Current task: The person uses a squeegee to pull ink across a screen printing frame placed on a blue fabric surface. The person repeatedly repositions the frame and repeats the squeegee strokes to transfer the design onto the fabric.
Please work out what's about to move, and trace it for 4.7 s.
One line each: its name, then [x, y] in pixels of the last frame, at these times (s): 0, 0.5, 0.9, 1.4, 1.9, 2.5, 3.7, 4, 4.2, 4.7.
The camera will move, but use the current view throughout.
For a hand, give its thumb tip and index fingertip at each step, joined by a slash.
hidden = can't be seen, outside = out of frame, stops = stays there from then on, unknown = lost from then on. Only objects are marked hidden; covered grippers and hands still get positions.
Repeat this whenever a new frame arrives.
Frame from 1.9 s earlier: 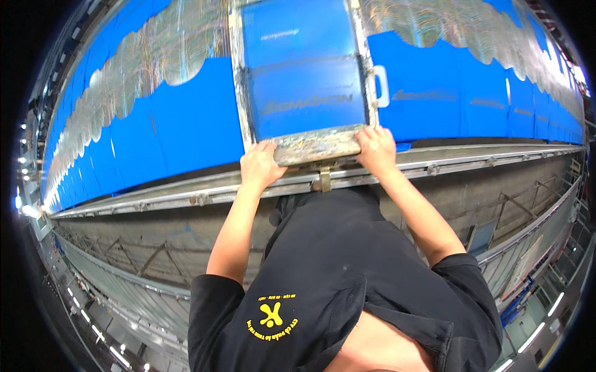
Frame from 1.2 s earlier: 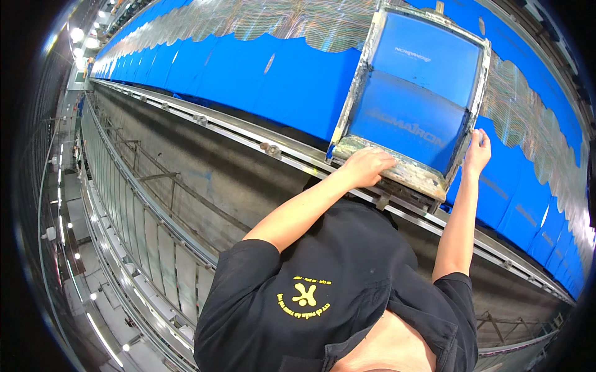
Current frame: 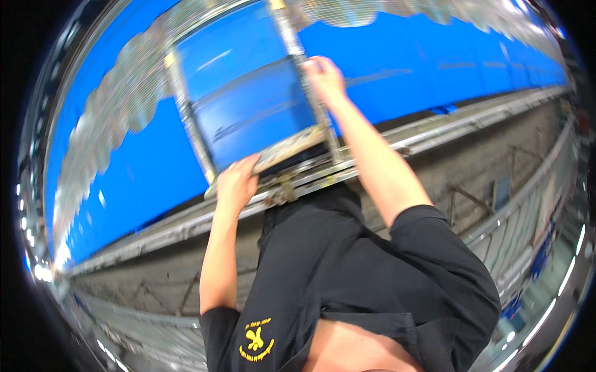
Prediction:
metal screen printing frame: [248, 86] [243, 88] [244, 93] [241, 88] [242, 89] [242, 89] [241, 90] [241, 90] [243, 92] [245, 98]
paint-stained wooden squeegee: [268, 160] [252, 112] [240, 89] [272, 163] [265, 158] [228, 81] [177, 50] [177, 59] [173, 84] [179, 151]
left hand: [251, 179]/[256, 158] [241, 133]/[246, 110] [232, 101]/[236, 86] [263, 183]/[268, 161] [252, 173]/[257, 154] [214, 92]/[224, 76] [182, 55]/[172, 63] [185, 65]/[173, 73] [181, 89]/[170, 96] [188, 157]/[178, 162]
right hand: [304, 64]/[310, 59] [326, 56]/[315, 63] [325, 55]/[316, 63] [319, 53]/[312, 61] [321, 52]/[313, 60] [334, 55]/[324, 68] [328, 56]/[318, 73] [328, 56]/[318, 73] [324, 56]/[318, 75] [313, 55]/[307, 69]

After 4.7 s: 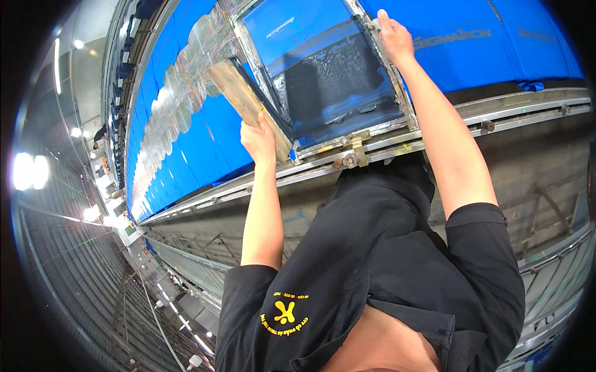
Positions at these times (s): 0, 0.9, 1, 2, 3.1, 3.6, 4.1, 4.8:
paint-stained wooden squeegee: [251, 108] [311, 72] [311, 70] [317, 52] [320, 47] [329, 85] [328, 88] [328, 77]
left hand: [260, 114]/[251, 118] [302, 82]/[301, 72] [302, 81]/[301, 70] [297, 72]/[280, 72] [302, 65]/[285, 66] [307, 111]/[293, 102] [307, 109]/[289, 108] [306, 97]/[292, 91]
right hand: [378, 12]/[379, 28] [401, 12]/[385, 26] [401, 11]/[385, 25] [348, 43]/[356, 33] [354, 41]/[359, 28] [363, 76]/[360, 69] [366, 79]/[372, 69] [370, 62]/[365, 57]

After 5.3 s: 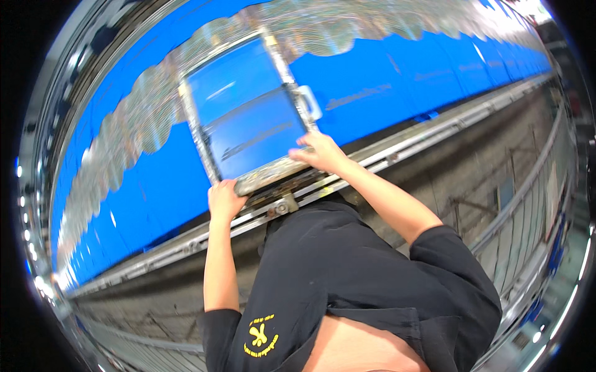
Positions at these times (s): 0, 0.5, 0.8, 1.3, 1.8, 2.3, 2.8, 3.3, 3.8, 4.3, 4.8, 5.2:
metal screen printing frame: [248, 113] [246, 113] [238, 108] [246, 112] [267, 100] [268, 103] [271, 101] [268, 100] [269, 106] [268, 106] [278, 104] [270, 104]
paint-stained wooden squeegee: [271, 174] [272, 180] [265, 178] [277, 179] [300, 168] [273, 125] [276, 113] [290, 156] [292, 166] [277, 133] [276, 103] [263, 106]
left hand: [244, 199]/[236, 182] [261, 199]/[265, 176] [257, 193]/[259, 173] [266, 197]/[269, 178] [283, 185]/[285, 177] [259, 140]/[264, 122] [267, 126]/[272, 112] [285, 170]/[290, 152] [287, 182]/[291, 164] [263, 145]/[270, 130] [253, 122]/[250, 111] [243, 125]/[231, 121]
right hand: [292, 156]/[302, 146] [293, 84]/[296, 88] [301, 83]/[305, 75] [307, 89]/[311, 84] [332, 81]/[333, 76] [342, 76]/[333, 79] [347, 82]/[339, 84] [343, 73]/[334, 77] [336, 76]/[329, 78] [341, 78]/[333, 80] [334, 89]/[334, 87] [291, 114]/[296, 96]

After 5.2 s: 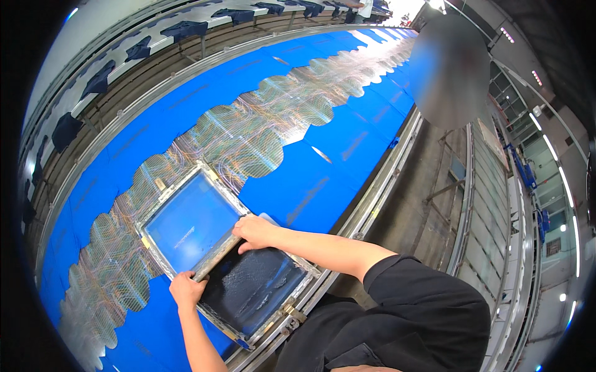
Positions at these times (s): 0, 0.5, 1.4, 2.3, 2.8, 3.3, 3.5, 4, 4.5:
paint-stained wooden squeegee: [215, 255] [228, 268] [261, 289] [221, 249] [270, 297] [222, 251] [224, 253] [260, 288] [266, 292]
left hand: [207, 278]/[194, 277] [222, 291]/[205, 291] [246, 318]/[234, 309] [212, 271]/[196, 276] [259, 321]/[245, 318] [214, 272]/[198, 278] [215, 273]/[200, 278] [248, 316]/[235, 314] [262, 306]/[259, 292]
right hand: [242, 253]/[238, 236] [251, 254]/[247, 246] [290, 269]/[286, 265] [247, 228]/[244, 221] [295, 270]/[292, 270] [244, 233]/[246, 223] [248, 233]/[250, 224] [289, 265]/[283, 262] [267, 203]/[268, 196]

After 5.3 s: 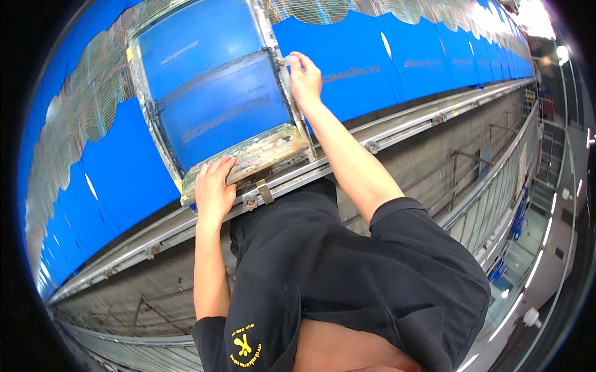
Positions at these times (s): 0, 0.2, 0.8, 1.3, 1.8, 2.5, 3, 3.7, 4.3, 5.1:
metal screen printing frame: [216, 84] [220, 83] [212, 82] [215, 83] [214, 82] [227, 84] [234, 84] [234, 82] [231, 85] [227, 96]
paint-stained wooden squeegee: [245, 163] [250, 156] [225, 130] [217, 98] [242, 155] [259, 156] [268, 159] [263, 160] [262, 161] [251, 166]
left hand: [227, 184]/[230, 160] [232, 180]/[233, 156] [205, 149]/[210, 129] [204, 111]/[207, 94] [234, 178]/[239, 152] [253, 169]/[258, 151] [258, 173]/[265, 155] [255, 174]/[261, 158] [254, 175]/[257, 166] [240, 242]/[241, 252]
right hand: [291, 58]/[290, 55] [295, 54]/[298, 50] [295, 52]/[282, 55] [304, 53]/[292, 66] [303, 50]/[293, 65] [317, 56]/[308, 65] [325, 60]/[317, 57] [320, 62]/[313, 57] [316, 63]/[311, 59] [304, 160]/[295, 150]

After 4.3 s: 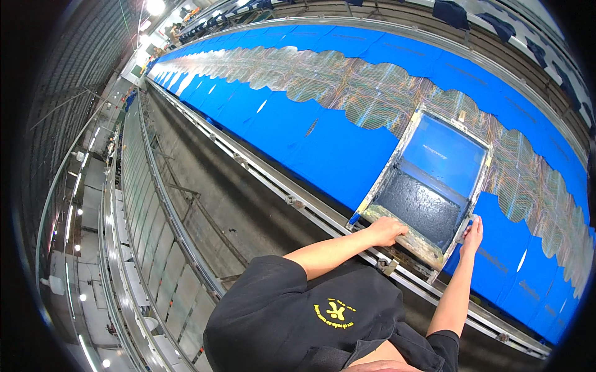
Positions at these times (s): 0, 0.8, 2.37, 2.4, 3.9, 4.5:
paint-stained wooden squeegee: [406, 235] [400, 230] [432, 188] [432, 188] [427, 195] [424, 206]
left hand: [393, 237]/[401, 235] [336, 255]/[323, 261] [413, 181]/[406, 167] [413, 182]/[406, 168] [408, 193]/[401, 177] [402, 201]/[391, 188]
right hand: [478, 219]/[477, 215] [425, 259]/[428, 248] [450, 204]/[460, 204] [450, 205]/[459, 205] [447, 216]/[455, 213] [441, 224]/[454, 224]

